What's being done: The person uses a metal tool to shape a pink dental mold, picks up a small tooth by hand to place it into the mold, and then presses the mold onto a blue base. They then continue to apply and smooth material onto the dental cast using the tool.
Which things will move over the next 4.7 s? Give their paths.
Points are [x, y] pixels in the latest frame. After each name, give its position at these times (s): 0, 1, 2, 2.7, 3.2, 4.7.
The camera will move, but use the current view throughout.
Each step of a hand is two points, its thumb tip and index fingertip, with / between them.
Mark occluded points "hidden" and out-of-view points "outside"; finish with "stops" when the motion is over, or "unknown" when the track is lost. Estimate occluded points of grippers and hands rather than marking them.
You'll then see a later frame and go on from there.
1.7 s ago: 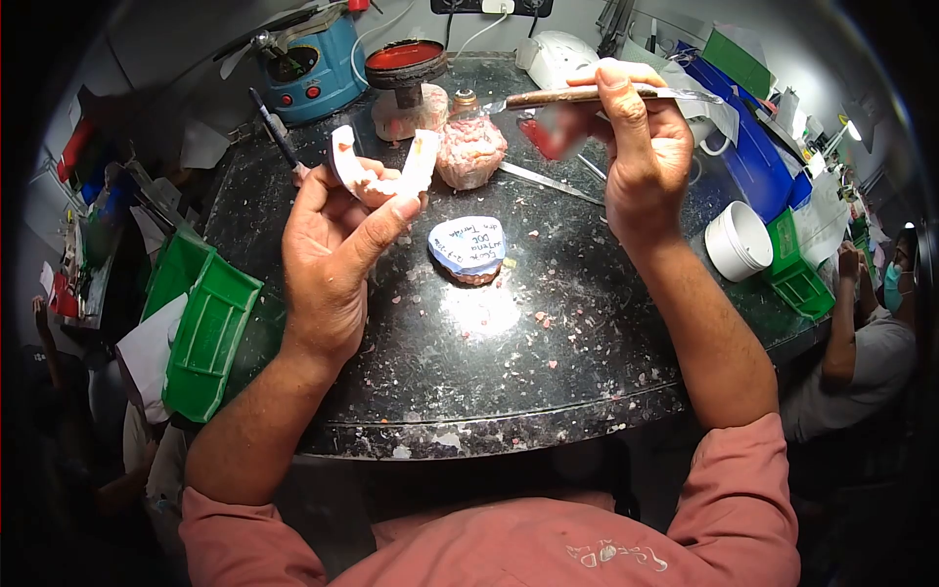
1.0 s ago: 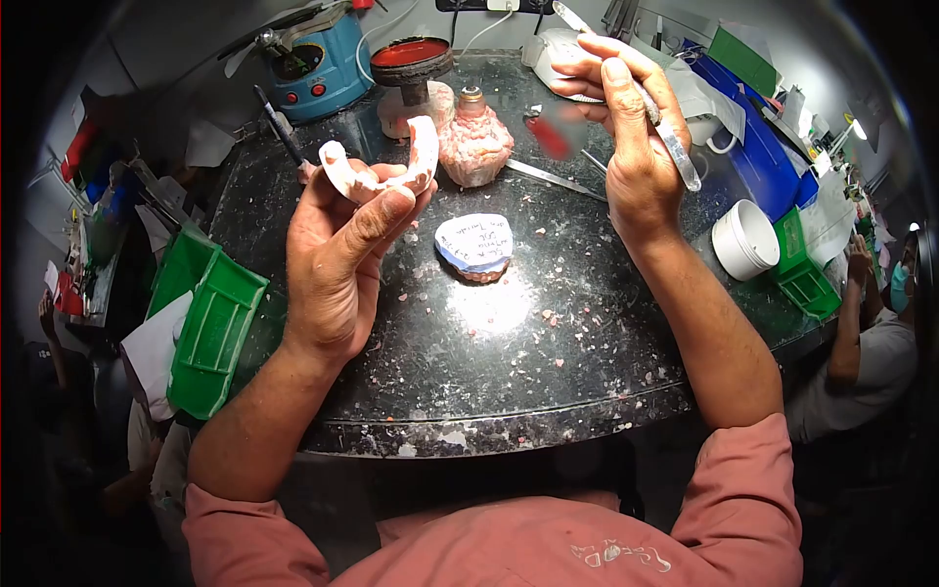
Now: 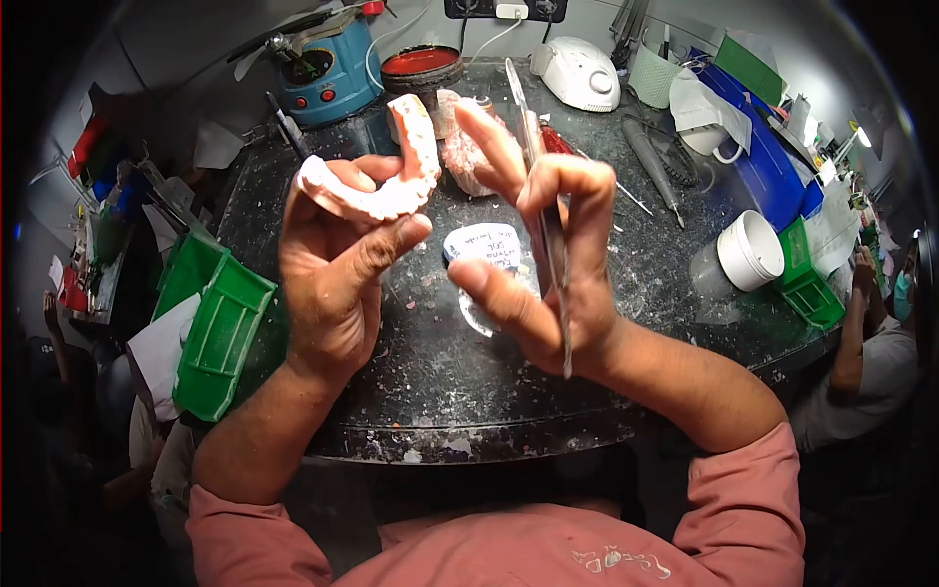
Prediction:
pink dental arch cast with blue underside: [384, 188] [412, 248] [407, 238] [421, 249] [372, 205] [386, 164]
metal wax knife with wooden handle: [546, 213] [529, 239] [531, 225] [529, 235] [629, 120] [575, 41]
left hand: [417, 230]/[367, 182] [452, 308]/[365, 235] [453, 295]/[371, 234] [456, 309]/[385, 256] [408, 247]/[368, 202] [412, 217]/[346, 125]
right hand: [469, 266]/[532, 191] [443, 374]/[496, 279] [445, 356]/[500, 260] [451, 358]/[493, 268] [609, 102]/[586, 82] [566, 36]/[558, 39]

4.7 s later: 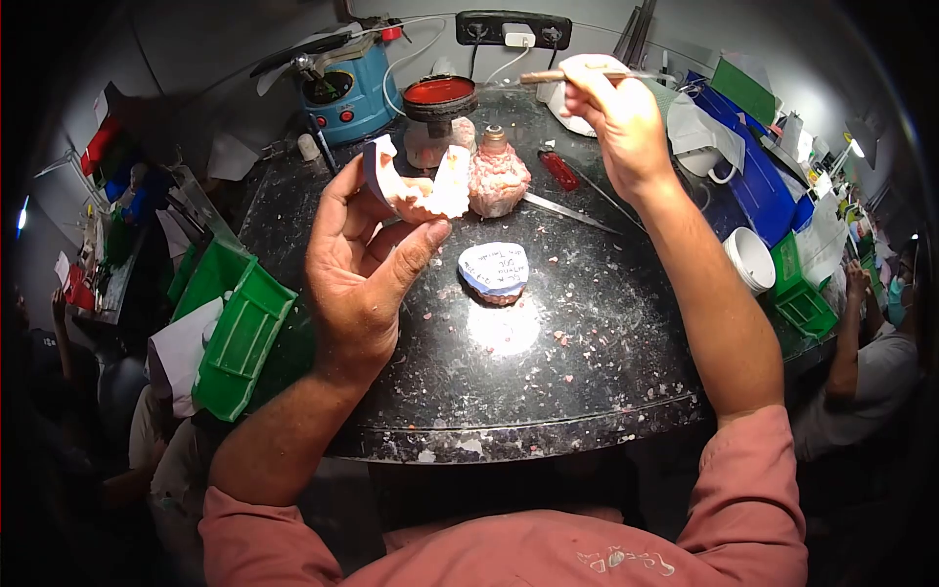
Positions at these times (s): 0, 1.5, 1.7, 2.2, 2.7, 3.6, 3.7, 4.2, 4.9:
pink dental arch cast with blue underside: [417, 186] [426, 197] [426, 197] [425, 198] [426, 197] [428, 195] [441, 197] [463, 230] [468, 251]
metal wax knife with wooden handle: [580, 76] [583, 119] [583, 118] [578, 121] [581, 121] [622, 177] [612, 212] [618, 248] hidden
right hand: [571, 73]/[565, 75] [574, 113]/[562, 108] [578, 110]/[573, 110] [575, 116]/[563, 116] [575, 117]/[566, 119] [607, 155]/[610, 177] [589, 191]/[607, 206] [581, 187]/[595, 184] [546, 256]/[564, 201]

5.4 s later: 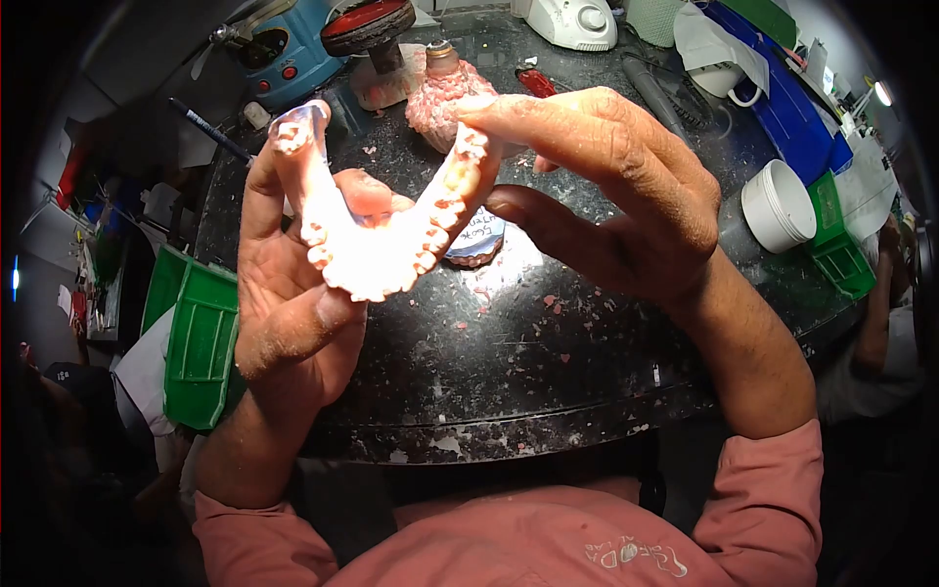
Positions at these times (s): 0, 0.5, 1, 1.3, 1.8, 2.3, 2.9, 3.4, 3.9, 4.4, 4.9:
pink dental arch cast with blue underside: [379, 235] [400, 284] [378, 282] [391, 308] [397, 317] [402, 316] [405, 317] [389, 302] [376, 272] [377, 289] [310, 326]
left hand: [343, 304]/[311, 122] [424, 392]/[339, 129] [329, 213]/[415, 193] [361, 223]/[431, 232] [364, 222]/[441, 216] [370, 227]/[439, 227] [381, 231]/[443, 222] [261, 203]/[437, 210] [279, 192]/[458, 211] [205, 224]/[435, 187] [110, 364]/[339, 181]
right hand: [499, 196]/[499, 116] [507, 182]/[455, 149] [462, 219]/[420, 179] [451, 228]/[401, 212] [463, 226]/[411, 213] [453, 227]/[408, 214] [464, 225]/[418, 213] [465, 228]/[419, 216] [464, 208]/[430, 208] [460, 238]/[411, 180] [435, 502]/[354, 231]

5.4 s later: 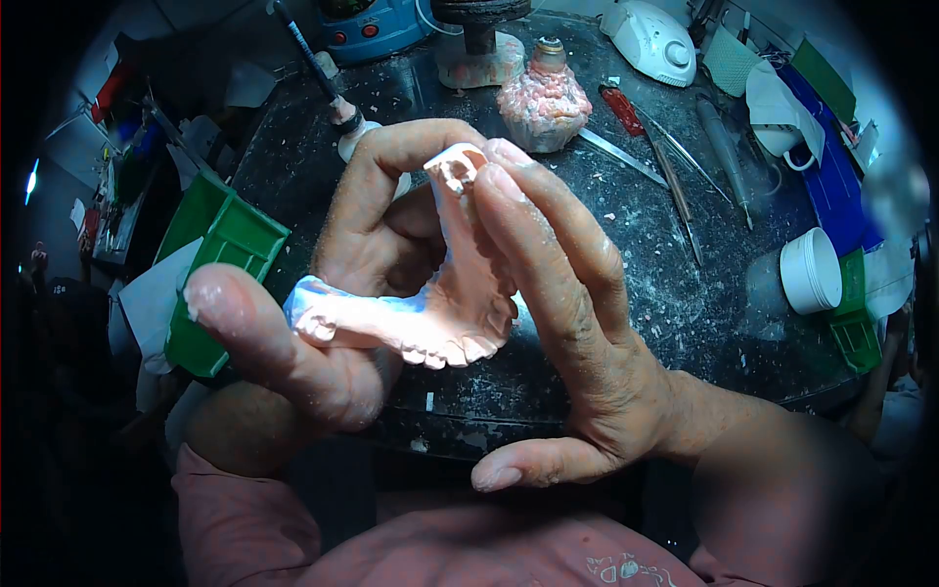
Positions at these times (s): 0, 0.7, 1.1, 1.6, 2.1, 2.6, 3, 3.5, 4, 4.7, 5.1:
pink dental arch cast with blue underside: [437, 298] [413, 238] [435, 249] [448, 230] [457, 213] [486, 217] [471, 210] [476, 215] [478, 214] [432, 222] [422, 226]
metal wax knife with wooden handle: [669, 179] [671, 183] [743, 50] outside outside outside [659, 33] [632, 35] outside outside outside
left hand: [110, 337]/[455, 127] [269, 122]/[499, 166] [329, 110]/[505, 178] [356, 120]/[506, 184] [351, 130]/[465, 171] [547, 308]/[454, 155] [538, 311]/[462, 148] [559, 315]/[460, 143] [555, 325]/[457, 143] [299, 121]/[508, 189] [317, 120]/[489, 197]
right hand: [485, 492]/[487, 210] [660, 176]/[693, 193] [748, 48]/[725, 45] outside [660, 4]/outside [658, 11]/outside [634, 91]/[576, 2] [618, 100]/[540, 9] outside outside outside

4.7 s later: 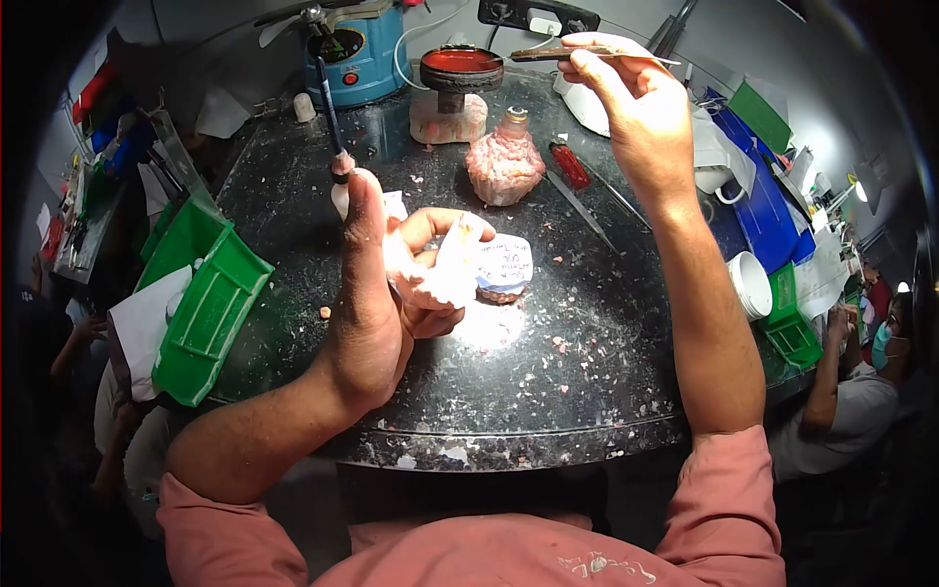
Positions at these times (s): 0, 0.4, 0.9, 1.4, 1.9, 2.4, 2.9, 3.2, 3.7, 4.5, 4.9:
pink dental arch cast with blue underside: [434, 264] [423, 267] [417, 254] [426, 263] [430, 260] [432, 268] [407, 249] stops
metal wax knife with wooden handle: [580, 53] [615, 57] [598, 116] [589, 127] [609, 55] [573, 65] [597, 94] [577, 134] stops
left hand: [340, 172]/[486, 239] [350, 173]/[470, 245] [347, 174]/[444, 228] [320, 176]/[443, 210] [337, 177]/[445, 212] [349, 181]/[445, 221] [309, 172]/[431, 216] [301, 171]/[426, 212] [301, 173]/[433, 211] stops
right hand: [581, 62]/[574, 43] [642, 56]/[617, 45] [654, 94]/[615, 66] [629, 122]/[590, 80] [644, 60]/[623, 33] [583, 79]/[576, 60] [666, 88]/[625, 77] [667, 138]/[601, 115] [659, 146]/[599, 117] [678, 143]/[615, 114] [666, 140]/[600, 114]

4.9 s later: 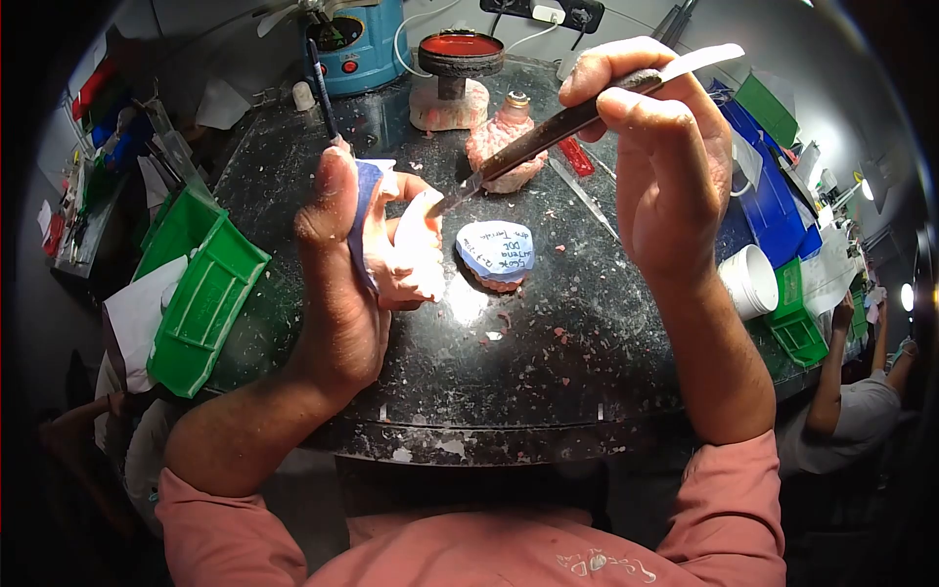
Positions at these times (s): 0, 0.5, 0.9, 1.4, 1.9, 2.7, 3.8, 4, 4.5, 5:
pink dental arch cast with blue underside: [399, 242] [400, 243] [399, 243] [427, 276] [426, 281] [391, 273] [423, 304] [421, 299] [402, 285] [412, 285]
metal wax knife with wooden handle: [578, 116] [579, 122] [587, 112] [641, 96] [678, 89] [628, 161] [686, 124] [689, 122] [673, 184] [668, 188]
left hand: [289, 157]/[429, 199] [296, 156]/[431, 201] [294, 157]/[429, 200] [330, 204]/[433, 202] [366, 224]/[446, 210] [267, 170]/[437, 214] [372, 336]/[436, 214] [360, 327]/[437, 211] [277, 215]/[440, 221] [334, 242]/[442, 215]
right hand: [670, 115]/[599, 89] [661, 122]/[602, 99] [686, 121]/[614, 96] [740, 96]/[693, 75] [778, 93]/[729, 67] [701, 198]/[642, 97] [819, 150]/[756, 65] [819, 154]/[755, 65] [754, 253]/[709, 161] unknown

